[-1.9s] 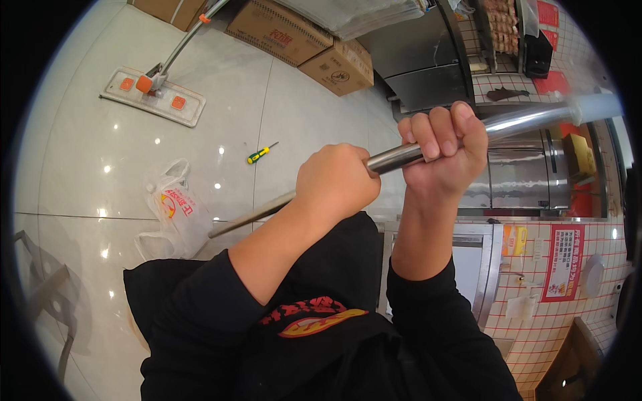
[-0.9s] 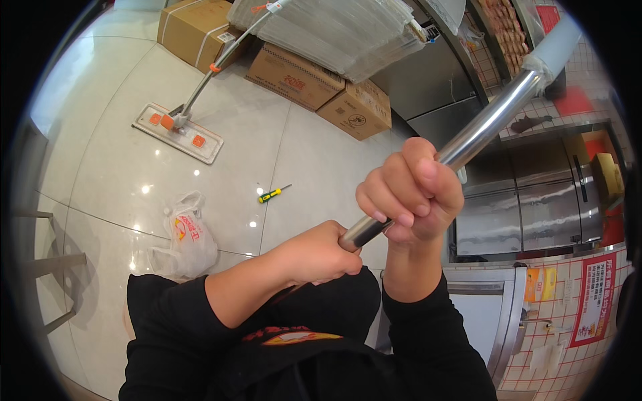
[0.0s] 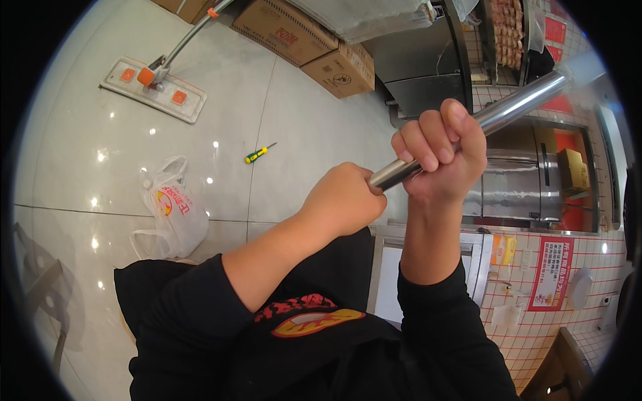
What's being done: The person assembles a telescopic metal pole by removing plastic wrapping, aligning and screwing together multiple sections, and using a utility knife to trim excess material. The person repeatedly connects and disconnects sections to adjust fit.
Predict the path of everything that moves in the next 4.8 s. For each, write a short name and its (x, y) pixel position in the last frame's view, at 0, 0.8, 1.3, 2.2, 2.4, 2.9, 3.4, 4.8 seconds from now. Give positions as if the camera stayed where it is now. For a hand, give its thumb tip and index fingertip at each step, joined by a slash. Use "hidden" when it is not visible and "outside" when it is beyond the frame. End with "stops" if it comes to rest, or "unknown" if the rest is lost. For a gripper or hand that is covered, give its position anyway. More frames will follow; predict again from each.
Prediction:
plain steel pole section: (376, 182) (362, 175) (388, 211) (377, 190) (321, 201) (366, 177) (319, 177) (326, 175)
steel pole section with white grip: (530, 97) (527, 98) (534, 133) (532, 131) (532, 125) (531, 112) (500, 149) (478, 180)
white plastic connector sleeve: (425, 163) (432, 151) (453, 194) (427, 181) (426, 165) (427, 158) (390, 154) (357, 171)
left hand: (373, 195)/(365, 206) (370, 198)/(357, 198) (396, 235)/(381, 230) (375, 198)/(368, 205) (371, 187)/(366, 191) (367, 189)/(356, 191) (342, 172)/(336, 175) (336, 181)/(330, 181)
right hand: (459, 107)/(457, 140) (464, 120)/(455, 135) (489, 165)/(482, 177) (470, 131)/(463, 162) (472, 115)/(464, 150) (480, 125)/(458, 138) (522, 137)/(505, 150) (554, 198)/(535, 202)

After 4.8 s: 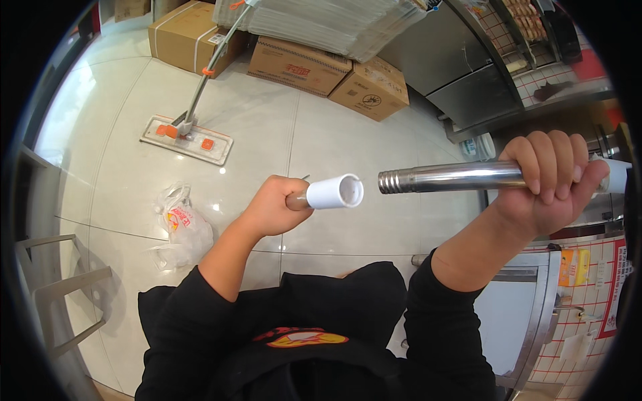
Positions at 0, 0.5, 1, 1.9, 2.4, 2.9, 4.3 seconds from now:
plain steel pole section: (296, 200) (293, 218) (291, 217) (248, 206) (249, 194) (266, 206) (284, 260)
steel pole section with white grip: (502, 175) (461, 209) (416, 187) (286, 217) (295, 235) stops
white plastic connector sleeve: (334, 192) (323, 238) (323, 233) (255, 125) (264, 153) (302, 174) hidden
left hand: (310, 206)/(302, 206) (320, 219)/(298, 222) (312, 224)/(307, 219) (257, 177)/(263, 182) (264, 197)/(247, 205) (276, 211)/(266, 202) (306, 281)/(284, 266)
right hand: (607, 167)/(578, 183) (540, 186)/(509, 198) (353, 255)/(326, 204) (289, 226)/(288, 218) (280, 201)/(278, 194) (280, 156)/(290, 178) (369, 217)/(360, 216)

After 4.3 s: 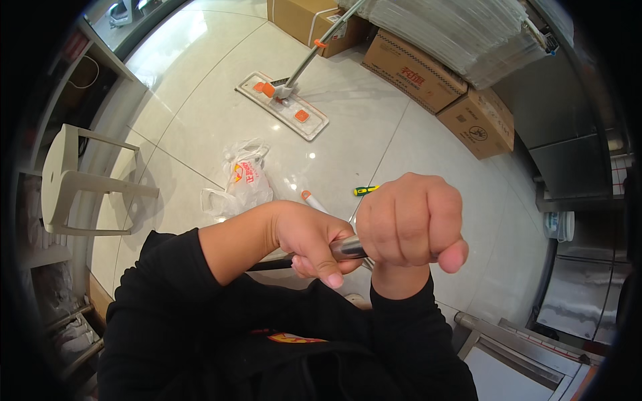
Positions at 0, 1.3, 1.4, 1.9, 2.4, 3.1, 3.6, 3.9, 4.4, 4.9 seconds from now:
plain steel pole section: (326, 254) (342, 157) (337, 157) (334, 152) (331, 159) (331, 148) (302, 141) (329, 145) stops
white plastic connector sleeve: hidden (393, 170) (386, 170) (387, 160) (387, 162) (358, 160) (374, 157) (377, 159) (373, 158) (378, 151)
left hand: (339, 289)/(323, 261) (378, 172)/(371, 159) (373, 168)/(367, 159) (349, 155)/(343, 160) (365, 164)/(362, 173) (327, 159)/(319, 149) (331, 141)/(335, 138) (340, 160)/(338, 161) (331, 158)/(332, 165) (342, 165)/(317, 167)
right hand: (453, 240)/(439, 238) (428, 139)/(401, 153) (427, 138)/(395, 153) (416, 146)/(384, 144) (429, 153)/(382, 149) (371, 129)/(355, 155) (400, 126)/(378, 149) (391, 131)/(377, 153) (371, 137)/(371, 151) (361, 150)/(380, 138)

